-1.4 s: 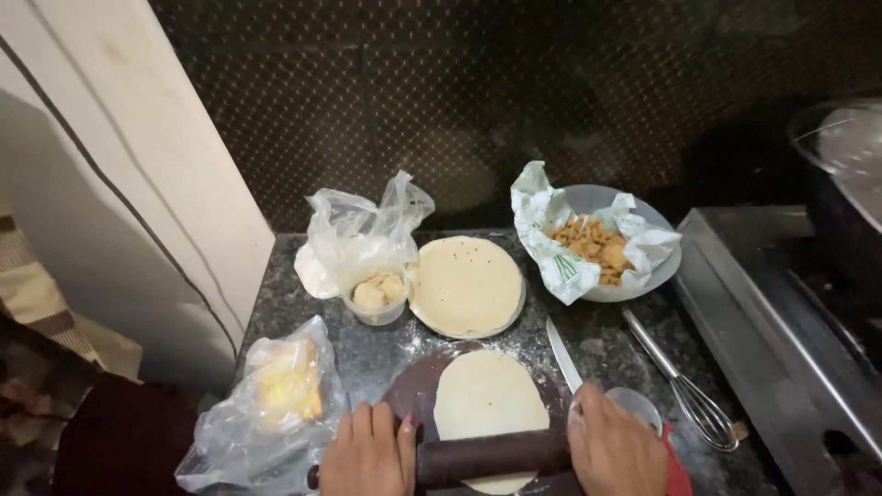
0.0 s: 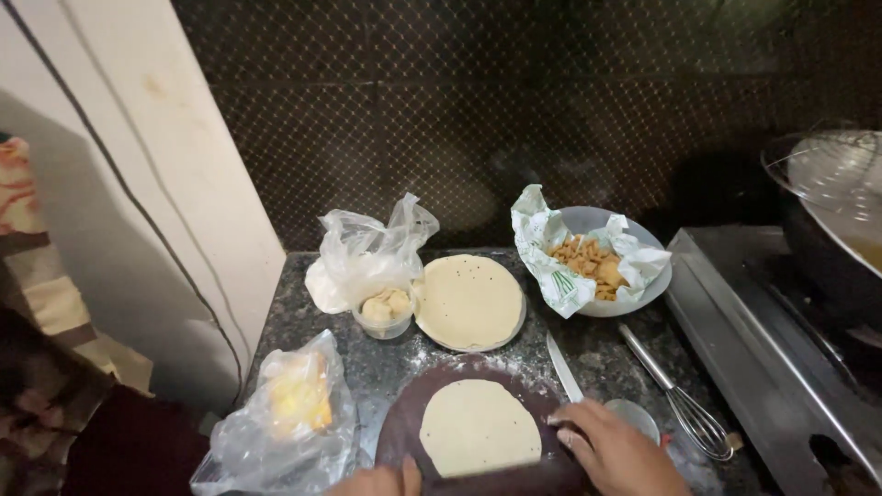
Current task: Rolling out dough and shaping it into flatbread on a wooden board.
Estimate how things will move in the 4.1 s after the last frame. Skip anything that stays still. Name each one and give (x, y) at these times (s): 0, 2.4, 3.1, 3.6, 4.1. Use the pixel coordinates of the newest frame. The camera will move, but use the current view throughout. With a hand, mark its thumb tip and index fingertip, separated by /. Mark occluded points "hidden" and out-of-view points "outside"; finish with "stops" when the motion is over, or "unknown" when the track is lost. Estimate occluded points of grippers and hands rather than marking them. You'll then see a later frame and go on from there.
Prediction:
dark wooden rolling pin: (499, 486) (509, 482) (477, 430) (496, 492) outside
right hand: (565, 443)/(552, 427) (574, 441)/(559, 427) (543, 386)/(548, 367) (577, 452)/(581, 434) (497, 417)/(508, 386)

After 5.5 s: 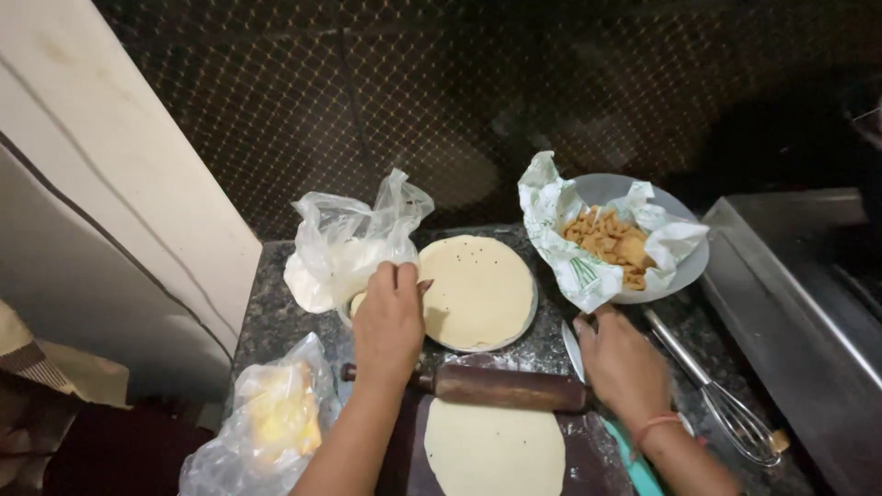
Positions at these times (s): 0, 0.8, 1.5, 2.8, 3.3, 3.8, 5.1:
dark wooden rolling pin: (510, 389) outside (487, 389) (534, 495) outside outside outside
thin round dough sheet: (495, 448) (495, 448) (495, 448) (496, 450) (528, 399) (489, 444) (502, 470)
left hand: (422, 289)/(406, 288) outside (391, 342)/(372, 350) (438, 483)/(417, 493) unknown
right hand: (581, 330)/(592, 321) (607, 473)/(617, 467) (546, 309)/(555, 306) (520, 419)/(522, 393) (539, 406)/(516, 384) (588, 446)/(585, 429) (522, 416)/(530, 384)

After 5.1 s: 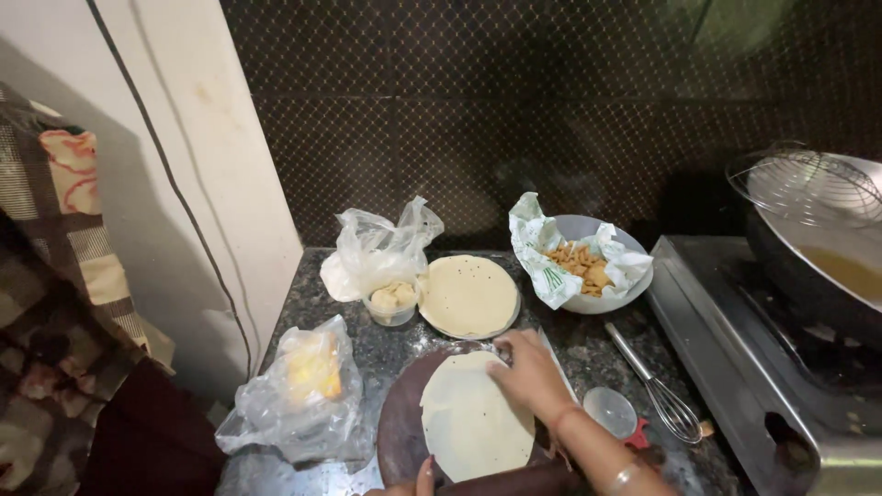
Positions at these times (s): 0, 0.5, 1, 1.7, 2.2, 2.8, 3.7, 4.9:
dark wooden rolling pin: (507, 484) (500, 472) (491, 456) (470, 402) (478, 468) (452, 385) (473, 383) (507, 478)
right hand: (493, 365)/(501, 345) (489, 378)/(484, 373) (543, 397)/(546, 385) (523, 351)/(531, 350) (535, 402)/(547, 398) (496, 324)/(514, 318) (527, 319)/(531, 320) (507, 379)/(509, 366)

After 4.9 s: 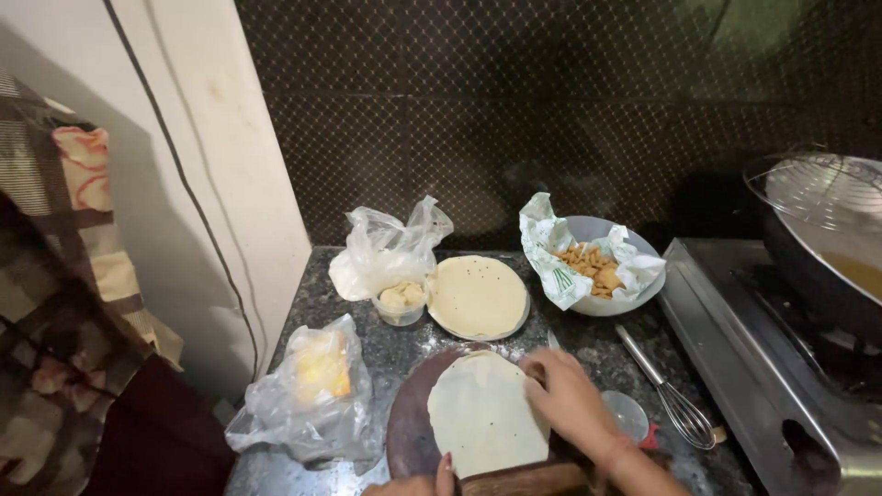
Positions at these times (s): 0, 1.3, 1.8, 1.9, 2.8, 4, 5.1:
dark wooden rolling pin: (524, 482) outside (477, 416) (480, 390) (484, 465) (493, 465) (455, 438)
thin round dough sheet: (488, 415) (470, 411) stops
left hand: (442, 480)/(440, 464) (455, 479)/outside (399, 363)/(388, 382) (409, 329)/(398, 339) (393, 421)/(379, 414) (394, 450)/(371, 455) (375, 450)/(358, 447)
right hand: (527, 383)/(529, 370) (580, 437)/(550, 446) (541, 391)/(545, 383) (543, 358)/(547, 354) (550, 433)/(560, 423) (570, 435)/(568, 419) (519, 389)/(521, 385)

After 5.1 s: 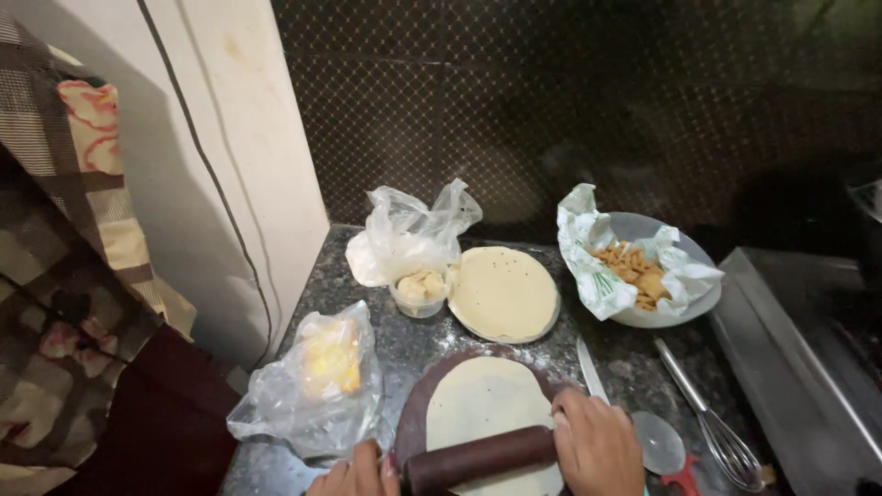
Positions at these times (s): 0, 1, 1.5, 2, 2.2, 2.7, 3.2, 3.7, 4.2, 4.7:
dark wooden rolling pin: (480, 459) hidden hidden (528, 472) (509, 434) (508, 425) outside outside outside outside
thin round dough sheet: (492, 419) (509, 423) (569, 345) (486, 421) (486, 421) (486, 421) (486, 421) (484, 431) (487, 443) (551, 341)
right hand: (558, 417)/(560, 411) (522, 378)/(522, 370) (559, 336)/(538, 327) (611, 446)/(605, 433) (586, 392)/(592, 380) (585, 389)/(593, 385) (601, 482)/(603, 459) (528, 402)/(537, 391) (532, 409)/(517, 399) (562, 375)/(533, 333)

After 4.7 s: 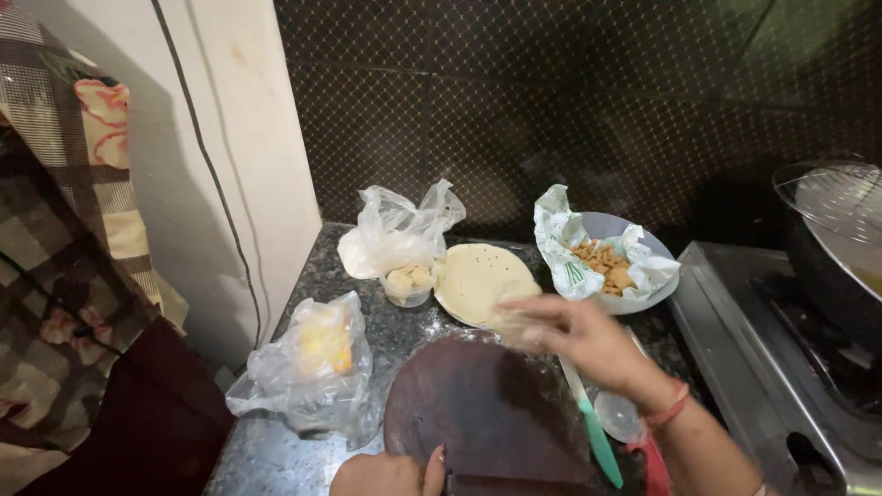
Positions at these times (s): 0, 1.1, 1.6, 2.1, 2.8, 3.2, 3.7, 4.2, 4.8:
dark wooden rolling pin: (517, 488) (474, 375) (487, 457) (506, 425) (501, 404) (549, 460) (455, 356) (456, 407) (495, 435)
thin round dough sheet: (521, 320) (477, 385) stops
left hand: (437, 460)/(400, 486) (412, 339)/(400, 330) (409, 442)/(389, 440) (408, 394)/(399, 385) (419, 374)/(404, 366) (403, 422)/(388, 415) (371, 322)/(369, 302) (364, 395)/(362, 385) (388, 403)/(378, 397)
right hand: (528, 342)/(504, 307) (529, 334)/(536, 326) (559, 419)/(568, 408) (572, 374)/(580, 372) (564, 353)/(570, 349) (597, 426)/(603, 412) (508, 293)/(514, 283) (515, 364)/(520, 358) (549, 397)/(554, 380)

